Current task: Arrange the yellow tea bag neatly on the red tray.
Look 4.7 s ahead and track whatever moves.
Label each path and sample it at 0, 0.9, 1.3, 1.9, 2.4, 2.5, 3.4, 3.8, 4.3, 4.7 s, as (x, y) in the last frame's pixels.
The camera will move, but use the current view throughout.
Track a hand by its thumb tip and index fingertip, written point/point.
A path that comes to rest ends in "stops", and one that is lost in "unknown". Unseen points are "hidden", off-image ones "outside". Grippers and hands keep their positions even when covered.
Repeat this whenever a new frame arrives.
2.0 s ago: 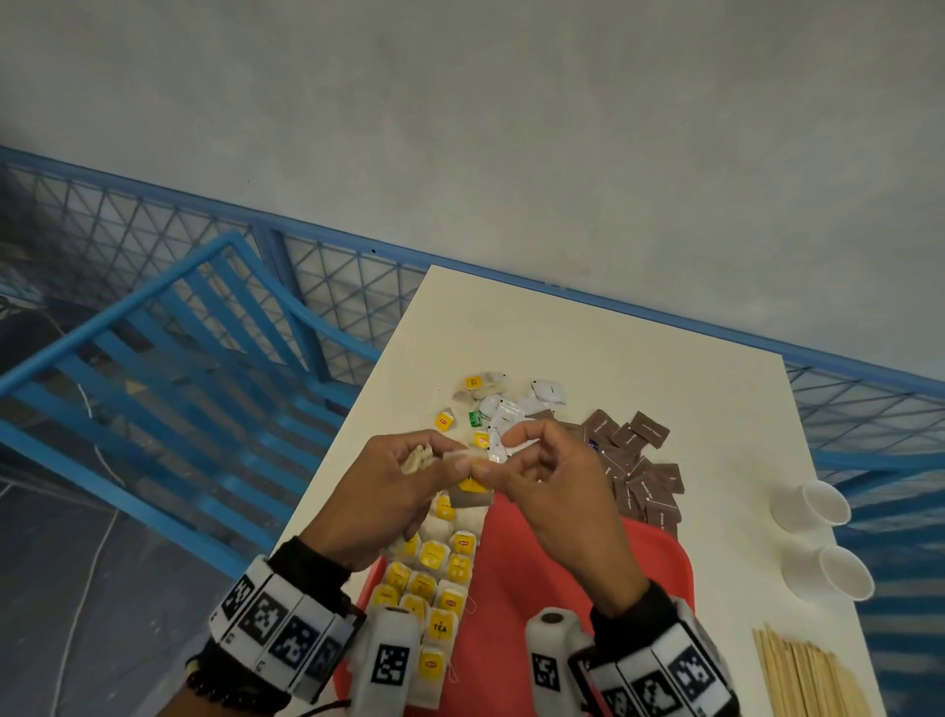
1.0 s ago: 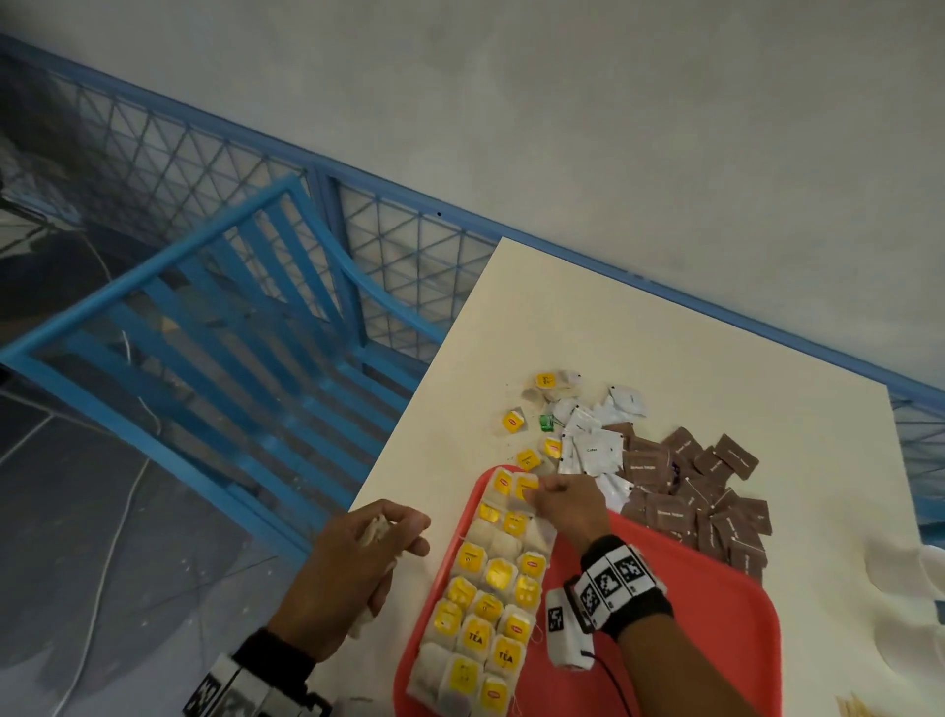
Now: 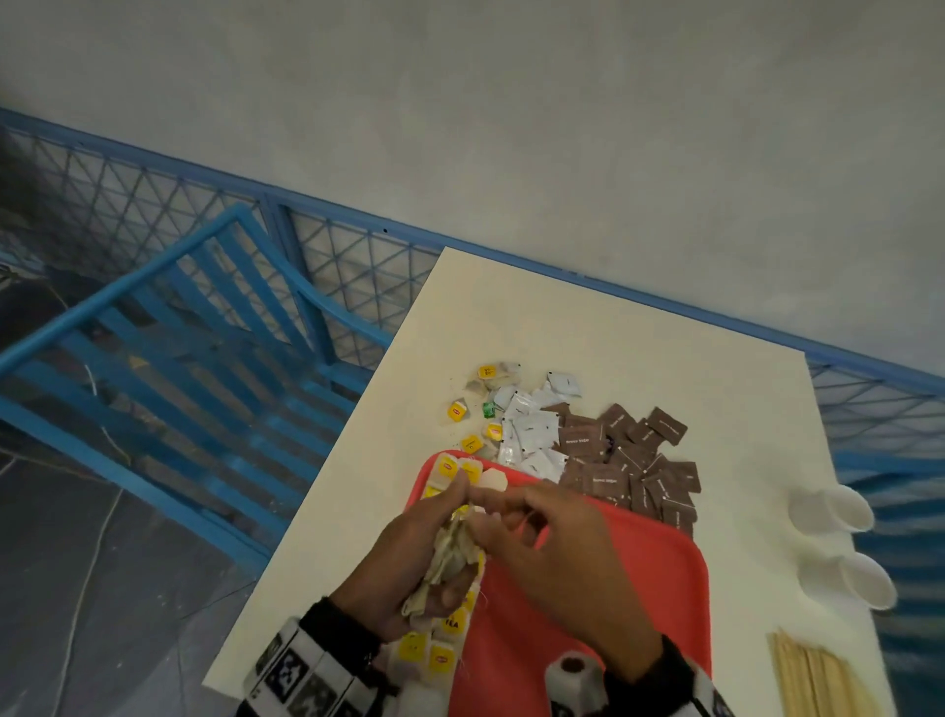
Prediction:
bunch of tea bags: (446, 559) (505, 524) (497, 520) (508, 505) (498, 502) (487, 516) (347, 548) (331, 533) (393, 532) (452, 555)
yellow-tag tea bag: hidden (577, 554) (566, 539) (575, 535) (569, 522) (575, 506) (508, 482) (495, 477) stops
left hand: (463, 470)/(503, 528) (562, 529)/(541, 541) (560, 524)/(519, 554) (577, 511)/(568, 519) (561, 504)/(554, 516) (551, 511)/(542, 529) (395, 532)/(395, 552) (373, 507)/(379, 535) (406, 452)/(443, 490) (463, 476)/(486, 494)
right hand: (471, 520)/(473, 520) (625, 564)/(614, 528) (594, 577)/(611, 529) (568, 558)/(565, 537) (592, 534)/(580, 534) (596, 512)/(589, 519) (508, 490)/(510, 496) (492, 484)/(518, 483) (477, 510)/(504, 514) (447, 620)/(473, 595)

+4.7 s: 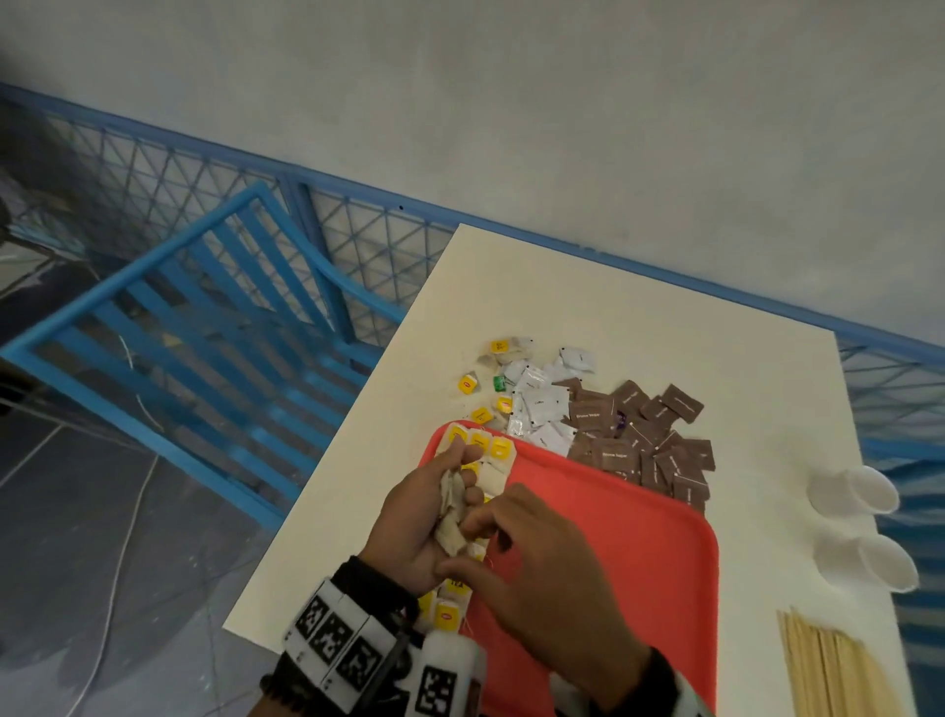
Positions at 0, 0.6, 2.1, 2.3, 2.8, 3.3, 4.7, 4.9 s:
bunch of tea bags: (450, 510) (450, 478) (431, 473) (427, 490) (329, 516) (307, 495) (464, 534) (463, 543)
plain beige tea bag: (450, 538) (550, 514) (500, 472) (487, 481) (457, 457) (444, 456) stops
left hand: (463, 436)/(485, 454) (499, 457)/(504, 474) (496, 468)/(483, 475) (475, 487)/(474, 496) (366, 504)/(368, 514) (339, 473)/(353, 491) (478, 459)/(510, 496) (515, 500)/(514, 497)
right hand: (440, 565)/(466, 544) (553, 507)/(551, 517) (518, 499)/(519, 472) (481, 507)/(491, 517) (464, 467)/(470, 479) (441, 461)/(464, 465) (519, 513)/(526, 525) (521, 520)/(526, 519)

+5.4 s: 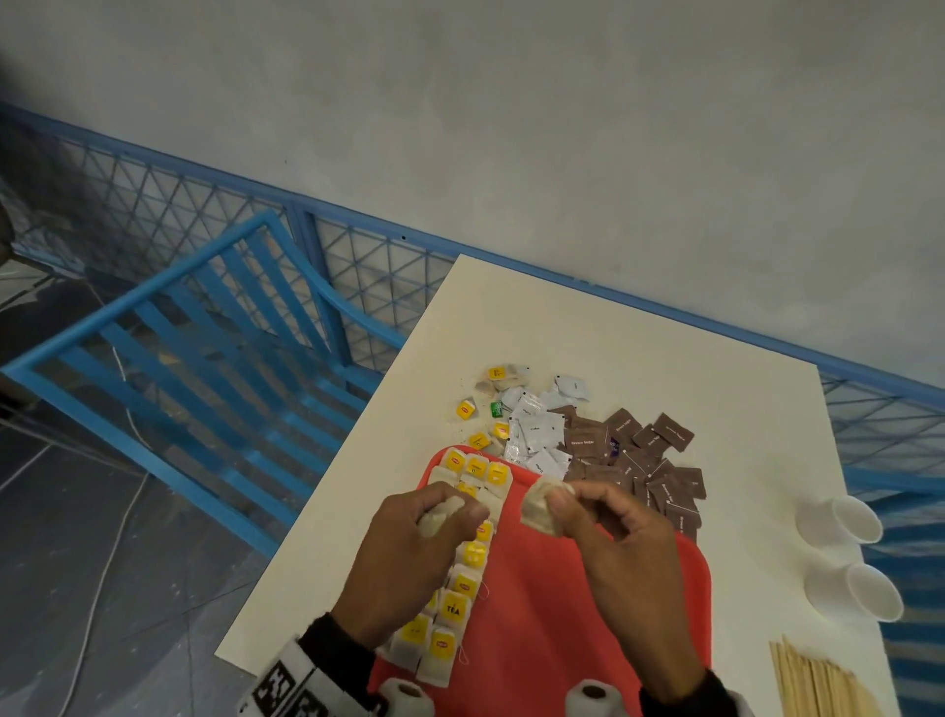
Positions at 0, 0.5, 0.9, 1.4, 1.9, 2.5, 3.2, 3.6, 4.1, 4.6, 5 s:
bunch of tea bags: (439, 516) (449, 504) (442, 486) (440, 477) (442, 477) (416, 497) (310, 518) (331, 520) (449, 570) (463, 540) (463, 551)
yellow-tag tea bag: (542, 506) (505, 510) (509, 496) (506, 481) (504, 471) (470, 497) (467, 480) stops
plain beige tea bag: hidden hidden hidden hidden hidden hidden hidden hidden hidden (525, 535) (513, 557)
left hand: (482, 505)/(480, 530) (500, 494)/(499, 517) (501, 479)/(491, 498) (488, 467)/(484, 487) (495, 468)/(496, 486) (467, 491)/(457, 512) (340, 499)/(354, 521) (314, 454)/(379, 494) (440, 473)/(494, 530) (519, 532)/(503, 558) (513, 545)/(510, 564)
right hand: (557, 500)/(553, 500) (515, 518)/(514, 502) (510, 532)/(513, 548) (547, 491)/(517, 509) (512, 490)/(506, 494) (467, 521)/(465, 514) (461, 492)/(474, 499) (443, 471)/(465, 470) (469, 574)/(453, 571) (541, 534)/(528, 529) (509, 554)/(514, 541)

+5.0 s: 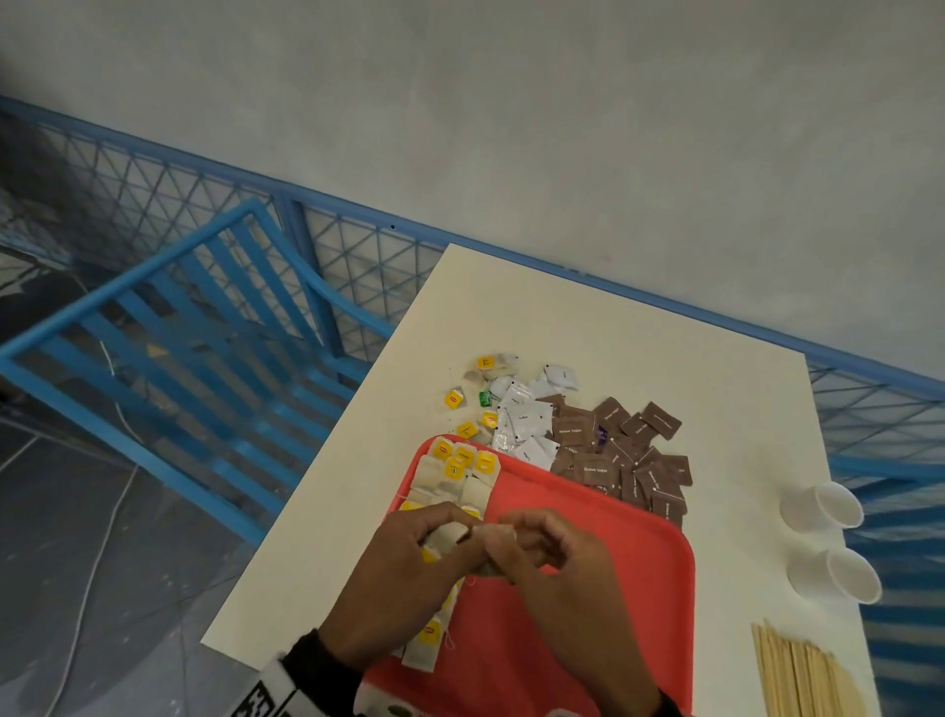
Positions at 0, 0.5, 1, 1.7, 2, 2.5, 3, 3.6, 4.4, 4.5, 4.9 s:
bunch of tea bags: (443, 538) (367, 535) (333, 531) (353, 528) (420, 548) hidden hidden hidden hidden hidden hidden
plain beige tea bag: (495, 544) (480, 512) (471, 488) stops
plain beige tea bag: hidden hidden hidden hidden hidden (513, 539) (492, 516) (448, 520) (422, 493) stops
left hand: (493, 532)/(490, 551) (405, 523)/(407, 544) (367, 521)/(369, 539) (335, 444)/(406, 492) (401, 446)/(475, 491) (511, 535)/(497, 540) (495, 522)/(485, 537) (441, 528)/(438, 543) (324, 529)/(326, 545) (321, 525)/(325, 541) (303, 467)/(351, 505)
right hand: (488, 540)/(494, 528) (487, 505)/(483, 511) (482, 483)/(495, 478) (458, 484)/(454, 485) (438, 531)/(437, 523) (524, 520)/(518, 526) (508, 500)/(501, 481) (449, 524)/(451, 520) (427, 498)/(436, 508) (427, 497)/(432, 506) (418, 486)/(438, 492)

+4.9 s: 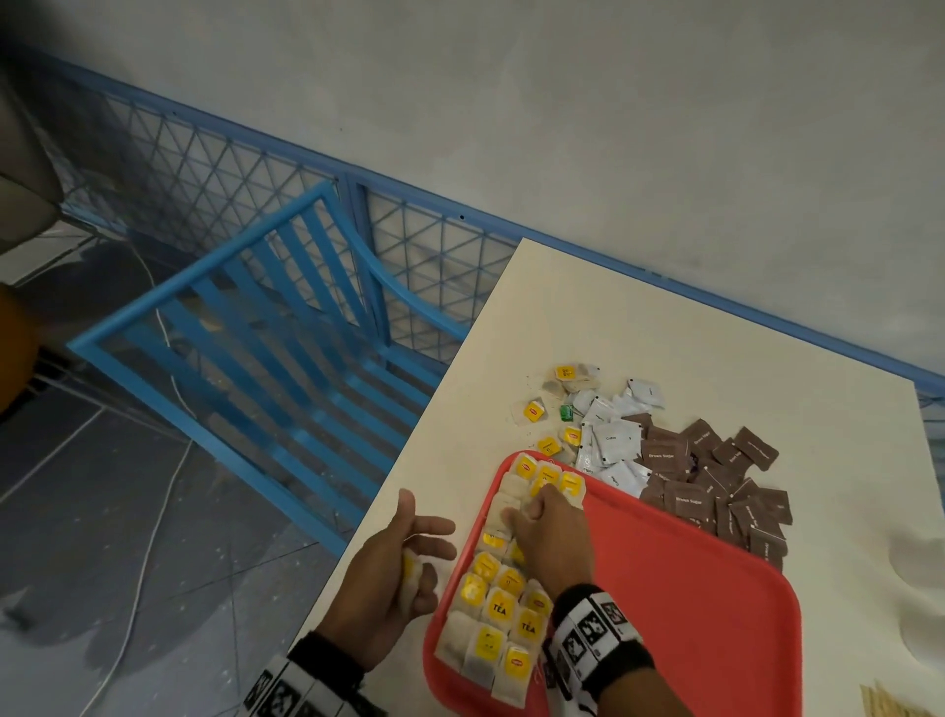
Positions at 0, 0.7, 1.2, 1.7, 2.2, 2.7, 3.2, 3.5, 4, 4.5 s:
yellow-tag tea bag: (409, 579) (595, 586) (673, 545) (696, 551) (685, 538) (585, 597) (526, 516) stops
left hand: (407, 493)/(453, 534) (589, 502)/(630, 520) (664, 569)/(669, 542) (714, 542)/(703, 542) (702, 598)/(683, 511) (581, 600)/(577, 595) (492, 543)/(490, 532) (507, 559)/(507, 538) (515, 496)/(510, 502) (523, 409)/(513, 410)
right hand: (507, 509)/(530, 518) (595, 588)/(600, 598) (725, 566)/(722, 563) (707, 588)/(694, 565) (728, 557)/(710, 545) (596, 609)/(596, 611) (528, 526)/(543, 535) (534, 514)/(542, 516) (571, 470)/(563, 486) (559, 448)/(564, 435)

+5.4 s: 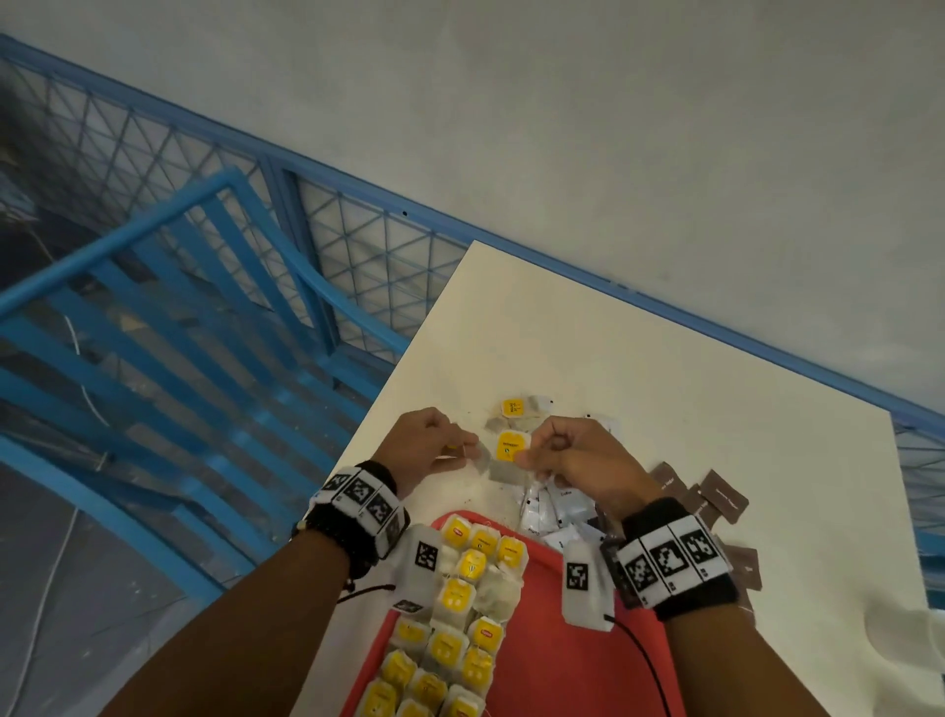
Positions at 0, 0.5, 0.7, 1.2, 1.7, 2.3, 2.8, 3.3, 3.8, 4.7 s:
yellow-tag tea bag: (509, 452) (450, 461) hidden hidden hidden hidden hidden hidden hidden hidden
yellow-tag tea bag: (515, 408) (515, 408) (511, 407) (504, 403) (497, 397) hidden hidden hidden hidden hidden
green-tag tea bag: hidden hidden hidden hidden hidden hidden (522, 473) (797, 694) outside outside
small bunch of tea bags: hidden hidden (439, 473) (407, 491) (453, 462) (413, 457) (416, 444) (579, 651) (629, 716) outside
left hand: (461, 439)/(450, 437) (461, 420)/(481, 444) (454, 432)/(450, 453) (421, 444)/(426, 470) (446, 399)/(480, 433) (436, 410)/(428, 427) (438, 390)/(438, 406) (652, 653)/(630, 584) (700, 665)/(701, 649) outside
right hand: (515, 461)/(531, 457) (464, 464)/(459, 473) (514, 419)/(511, 425) (509, 420)/(504, 409) (511, 401)/(501, 409) (458, 465)/(474, 435) (526, 463)/(537, 480) (787, 681)/(776, 689) outside outside

